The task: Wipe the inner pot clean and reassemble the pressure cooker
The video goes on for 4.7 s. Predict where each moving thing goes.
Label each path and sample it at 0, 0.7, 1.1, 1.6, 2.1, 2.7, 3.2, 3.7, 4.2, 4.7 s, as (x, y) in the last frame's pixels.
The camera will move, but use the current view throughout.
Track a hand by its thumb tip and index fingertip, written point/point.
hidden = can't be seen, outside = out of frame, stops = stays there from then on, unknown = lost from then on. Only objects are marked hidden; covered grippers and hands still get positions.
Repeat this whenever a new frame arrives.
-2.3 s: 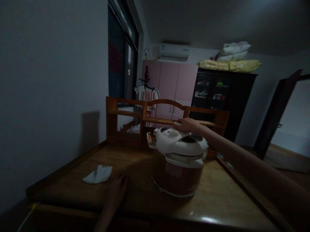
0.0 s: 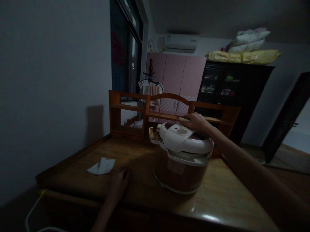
left hand: (128, 170)/(131, 171) (155, 124)/(155, 119) (201, 129)/(197, 125) (198, 125)/(188, 123) (198, 126)/(187, 124) (199, 125)/(187, 124) (197, 126)/(187, 124) (196, 126)/(187, 125) (198, 126)/(187, 124) (195, 124)/(187, 122)

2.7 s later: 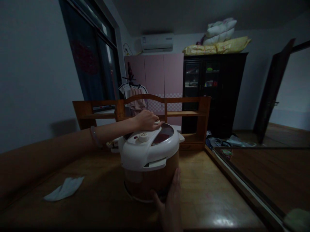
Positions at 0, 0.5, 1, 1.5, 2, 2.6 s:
left hand: (162, 123)/(153, 123) (161, 124)/(153, 124) (162, 125)/(155, 125) (163, 124)/(154, 124) (161, 122)/(155, 121) (144, 95)/(150, 103)

